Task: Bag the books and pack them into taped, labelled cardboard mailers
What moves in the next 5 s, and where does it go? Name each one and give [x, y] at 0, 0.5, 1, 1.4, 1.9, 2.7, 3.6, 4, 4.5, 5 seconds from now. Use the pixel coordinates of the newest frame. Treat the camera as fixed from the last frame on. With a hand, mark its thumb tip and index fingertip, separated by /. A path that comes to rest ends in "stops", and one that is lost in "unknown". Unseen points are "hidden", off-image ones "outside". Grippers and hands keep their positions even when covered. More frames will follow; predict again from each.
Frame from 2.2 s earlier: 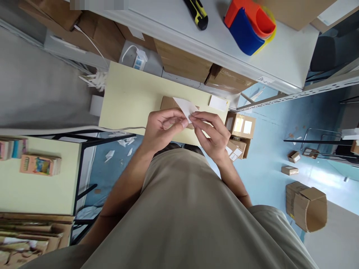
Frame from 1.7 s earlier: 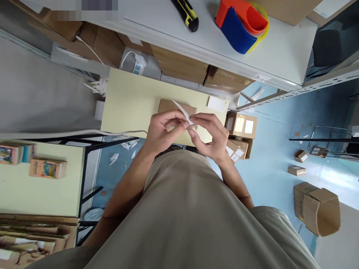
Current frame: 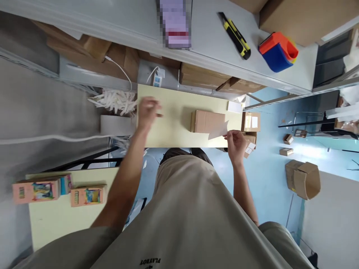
white adhesive label: [218, 130] [221, 127] [219, 128] [212, 125] [206, 123] [206, 122] [204, 119] [203, 121] [207, 122] [219, 124]
small taped cardboard mailer: [208, 122] [208, 122] [208, 122] [208, 122] [208, 122] [208, 122] [208, 122] [208, 122] [208, 122] [212, 135]
left hand: [164, 96]/[158, 102] [217, 126]/[209, 128] [218, 125]/[210, 128] [203, 121]/[200, 123] [197, 119]/[197, 121] [198, 119]/[198, 121] [198, 123]/[200, 122] [197, 127]/[196, 122] [196, 131]/[190, 127] [200, 133]/[198, 130]
right hand: [228, 132]/[227, 134] [212, 139]/[209, 138] [227, 130]/[223, 133] [222, 125]/[222, 129] [215, 124]/[213, 126] [208, 123]/[208, 125] [201, 122]/[202, 124] [198, 120]/[202, 123] [224, 133]/[222, 131] [227, 140]/[225, 137]

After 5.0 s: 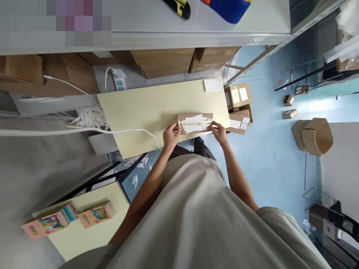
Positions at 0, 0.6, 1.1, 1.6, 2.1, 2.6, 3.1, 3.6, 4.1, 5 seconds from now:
white adhesive label: [196, 110] [206, 109] [238, 109] [250, 105] stops
small taped cardboard mailer: [195, 123] [206, 119] [238, 118] [247, 108] stops
peach book with landscape cover: [95, 216] [95, 216] [95, 216] [95, 216] [95, 216] [95, 216] [95, 216] [95, 216] [100, 210] [90, 211]
left hand: [180, 126]/[178, 123] [199, 122]/[194, 122] [238, 120]/[235, 117] [249, 121]/[248, 119] [221, 132]/[218, 130] [178, 188]/[175, 183] [151, 231]/[146, 226] [107, 244]/[104, 241] [103, 217]/[102, 217] [84, 221]/[98, 210]
right hand: [210, 123]/[210, 121] [231, 117]/[226, 117] [261, 118]/[257, 116] unknown

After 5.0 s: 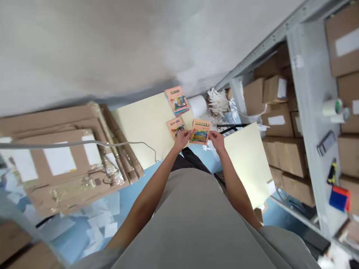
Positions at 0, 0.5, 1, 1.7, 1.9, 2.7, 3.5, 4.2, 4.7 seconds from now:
peach book with landscape cover: [200, 132] [235, 156] [271, 169] [277, 174] [279, 170] [279, 175] [282, 176] [277, 172] [280, 180]
left hand: [194, 130]/[194, 134] [236, 155]/[230, 155] [271, 179]/[269, 176] [286, 178]/[276, 174] [281, 178]/[278, 174] [288, 179]/[280, 171] [292, 180]/[286, 175] [295, 177]/[282, 172] [286, 194]/[286, 196]
right hand: [206, 133]/[207, 134] [245, 162]/[239, 161] [274, 176]/[264, 171] [288, 184]/[279, 176] [287, 182]/[278, 174] [297, 189]/[285, 179] [300, 192]/[291, 184] [296, 187]/[283, 181] unknown

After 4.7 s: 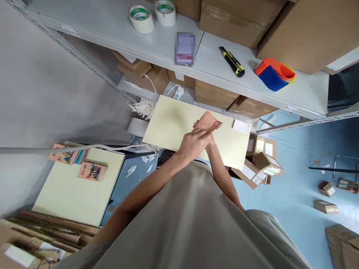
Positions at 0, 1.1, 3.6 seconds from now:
peach book with landscape cover: [208, 123] [170, 113] [170, 110]
left hand: [207, 137]/[213, 136] [160, 117]/[161, 113] unknown

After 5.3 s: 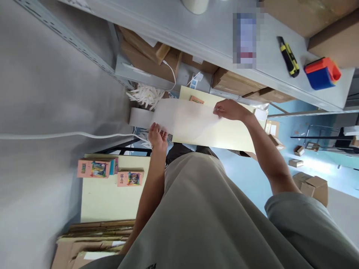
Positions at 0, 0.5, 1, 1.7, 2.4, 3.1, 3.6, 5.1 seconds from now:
peach book with landscape cover: [196, 101] [196, 101] [196, 101] [196, 101] [196, 101] [195, 101] [227, 125] [237, 129]
translucent white wrapping sheet: [196, 123] [213, 126] [204, 127] [202, 127] [212, 135] [214, 134] [214, 134] [226, 125]
left hand: [162, 122]/[157, 120] [199, 130]/[194, 130] [207, 130]/[202, 124] [205, 129]/[201, 122] [189, 120]/[190, 115] [191, 99]/[187, 100] [223, 121]/[218, 123] [233, 129]/[231, 132]
right hand: [212, 113]/[214, 116] [251, 109]/[250, 111] [239, 121]/[240, 122] [232, 136]/[232, 132] [193, 118]/[194, 124] [193, 118]/[195, 125] [229, 122]/[222, 127] [235, 134]/[234, 136]

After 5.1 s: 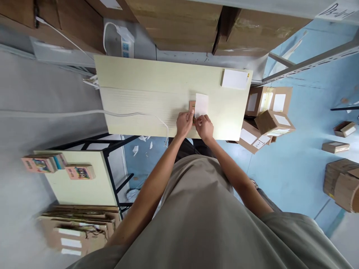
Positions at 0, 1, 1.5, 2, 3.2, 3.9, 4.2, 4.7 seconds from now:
peach book with landscape cover: [195, 111] [197, 113] [195, 107] [186, 113] [175, 112] stops
translucent white wrapping sheet: [201, 105] [198, 108] [195, 105] [187, 111] [177, 112] stops
yellow and black utility knife: outside outside outside outside outside outside [180, 90] [179, 113]
left hand: [192, 112]/[193, 116] [194, 118]/[194, 114] [197, 123]/[196, 111] unknown
right hand: [196, 119]/[196, 122] [203, 107]/[206, 108] [198, 107]/[192, 104] [186, 105]/[184, 100] [182, 31]/[178, 18] outside [180, 100]/[188, 87] [177, 120]/[181, 111]

